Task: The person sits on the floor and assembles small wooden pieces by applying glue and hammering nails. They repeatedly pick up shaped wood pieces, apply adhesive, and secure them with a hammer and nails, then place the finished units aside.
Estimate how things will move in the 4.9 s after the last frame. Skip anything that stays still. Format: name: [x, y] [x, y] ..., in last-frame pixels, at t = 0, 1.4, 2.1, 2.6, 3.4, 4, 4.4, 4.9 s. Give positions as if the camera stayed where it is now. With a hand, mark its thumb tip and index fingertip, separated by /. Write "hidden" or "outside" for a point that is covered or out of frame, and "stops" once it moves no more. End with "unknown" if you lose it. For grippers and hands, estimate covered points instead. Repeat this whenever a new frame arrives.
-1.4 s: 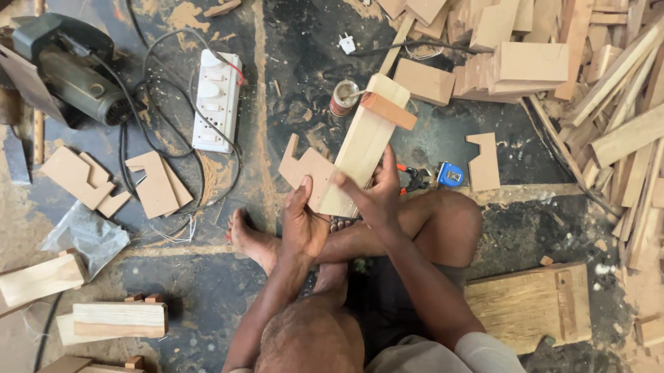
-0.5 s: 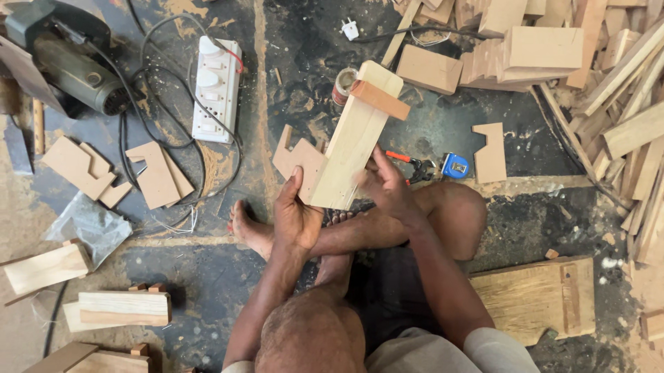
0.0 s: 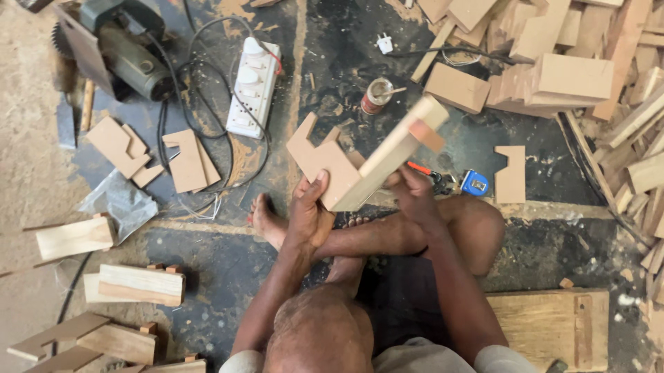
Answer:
assembled wooden stand with notched sides: [371, 161] [321, 197] [184, 298] [5, 307] [24, 287] [36, 302] stops
pale wooden plank with cross strip: [141, 285] [141, 285] [141, 285] [141, 285] [141, 285] [141, 285] [109, 297] [210, 270]
left hand: [320, 176]/[326, 160] outside [212, 355]/[202, 322] [23, 311]/[29, 307] [22, 296]/[16, 303] [141, 259]/[93, 294] [111, 286]/[89, 282] [198, 289]/[214, 248]
right hand: [385, 176]/[385, 155] [377, 272]/[353, 210] outside/[230, 262] [295, 260]/[289, 202] [334, 217]/[326, 191] [334, 222]/[325, 203] [345, 229]/[337, 210] [297, 262]/[307, 183]

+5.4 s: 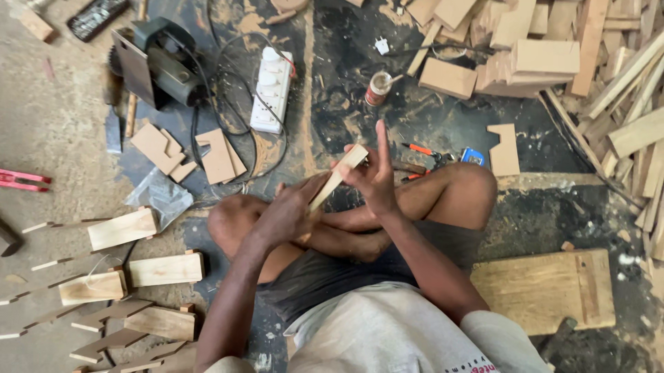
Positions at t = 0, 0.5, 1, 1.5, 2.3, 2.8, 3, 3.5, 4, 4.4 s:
pale wooden plank with cross strip: [332, 183] [316, 151] [322, 149] stops
thin wooden glue stick: [394, 80] [394, 80] [394, 80] [394, 80] [386, 79] [408, 78] [419, 83] [395, 129] [375, 138] [381, 137]
left hand: [320, 208]/[329, 170] [303, 159]/[304, 155] [306, 160]/[308, 141] [304, 161]/[304, 150] [305, 163]/[305, 150] stops
right hand: [346, 172]/[380, 123] [378, 159]/[394, 136] [386, 168]/[376, 140] [387, 108]/[413, 81] [387, 82]/[385, 72] [414, 75]/[419, 66] [436, 77]/[440, 70] [418, 128]/[422, 119] [395, 140]/[401, 129] [401, 139]/[408, 130]

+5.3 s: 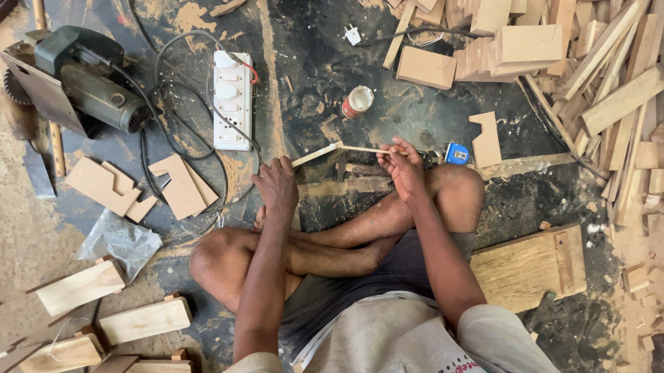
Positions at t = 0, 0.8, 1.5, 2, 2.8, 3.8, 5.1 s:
thin wooden glue stick: [371, 150] [383, 142] [371, 146] [379, 147] [372, 146] [372, 96] [379, 91]
right hand: [392, 148]/[394, 136] [405, 142]/[412, 128] [387, 141]/[393, 127] [398, 143]/[402, 131] [393, 135]/[393, 134] [379, 92]/[390, 64] [314, 188]/[321, 151]

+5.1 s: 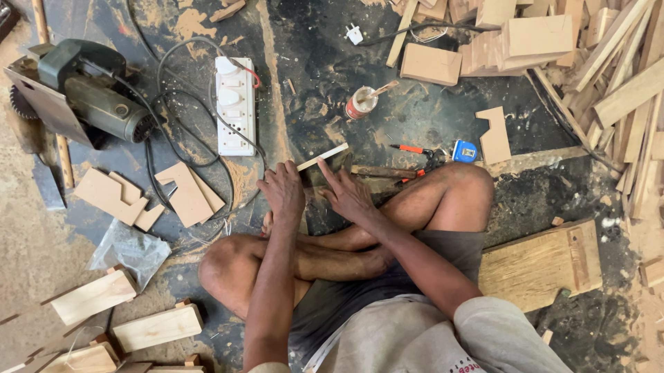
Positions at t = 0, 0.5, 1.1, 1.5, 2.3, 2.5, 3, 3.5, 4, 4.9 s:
notched MDF side panel: [187, 193] [187, 193] [187, 193] [187, 193] [186, 191] [161, 188] [314, 131] [319, 129] stops
left hand: [291, 187]/[286, 171] [288, 185]/[287, 171] [289, 188]/[287, 171] [294, 183]/[291, 165] [199, 219]/[181, 189] [200, 213]/[175, 188] [324, 169]/[317, 142] [328, 166]/[324, 140] stops
right hand: [320, 190]/[326, 153] [337, 183]/[346, 144] [339, 176]/[361, 135] [344, 152]/[356, 115] [343, 147]/[345, 121] [344, 149]/[350, 116] [344, 152]/[353, 118] [351, 149]/[374, 120] stops

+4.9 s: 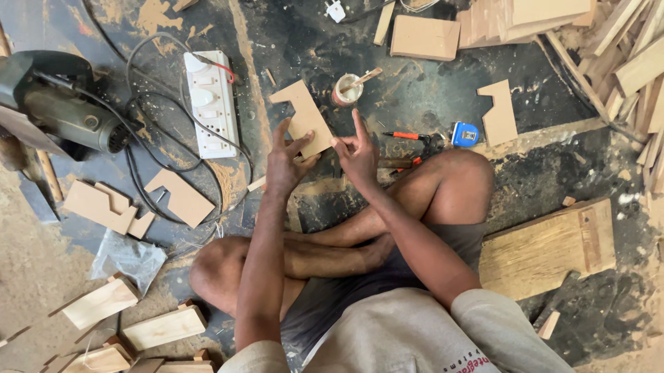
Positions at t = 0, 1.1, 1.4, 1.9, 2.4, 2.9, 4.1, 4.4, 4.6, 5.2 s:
pale wooden plank with cross strip: [293, 165] [292, 164] [292, 164] [291, 163] [296, 158] [302, 148] [304, 143] [303, 144] stops
notched MDF side panel: [305, 118] [307, 117] [306, 116] [308, 115] [310, 111] [314, 101] stops
left hand: [317, 158]/[311, 133] [315, 159]/[312, 130] [313, 159]/[312, 131] [315, 162]/[303, 126] [187, 226]/[196, 227] [180, 252]/[168, 250] [159, 249]/[150, 233] [161, 240]/[160, 237] [162, 235]/[157, 232] [156, 231]/[159, 227]
right hand: [334, 140]/[358, 109] [333, 137]/[356, 106] [332, 137]/[356, 106] [331, 135]/[354, 104] [337, 131]/[357, 100] [339, 124]/[359, 92] stops

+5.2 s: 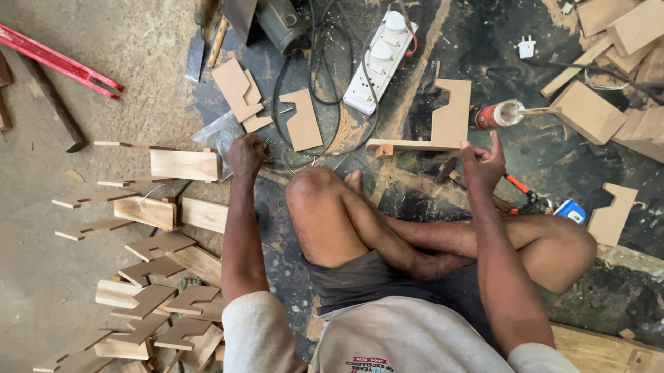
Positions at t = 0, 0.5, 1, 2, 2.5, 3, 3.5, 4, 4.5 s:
pale wooden plank with cross strip: [413, 145] [403, 148] stops
notched MDF side panel: [451, 113] [444, 117] [446, 118] [438, 117] [438, 116] [440, 117] [447, 117] stops
wooden-handled hammer: [463, 182] [463, 182] [463, 182] [463, 182] [463, 182] [463, 182] [463, 182] [468, 192] [482, 174]
small metal nail: [257, 148] [260, 145] [430, 146] [437, 149] [438, 149] [441, 150] hidden hidden hidden
left hand: [260, 139]/[264, 137] [268, 139]/[271, 132] [429, 148]/[438, 144] [433, 148]/[434, 152] [433, 147]/[433, 151] [434, 149]/[440, 152] [436, 152]/[445, 154] [437, 153]/[441, 151] [437, 155]/[444, 143]
right hand: [463, 145]/[496, 131] [456, 146]/[487, 133] [450, 148]/[482, 138] [445, 153]/[476, 143] [444, 152]/[475, 141] [446, 153]/[476, 142] [457, 168]/[485, 153] [488, 204]/[493, 174] [479, 197]/[502, 168]

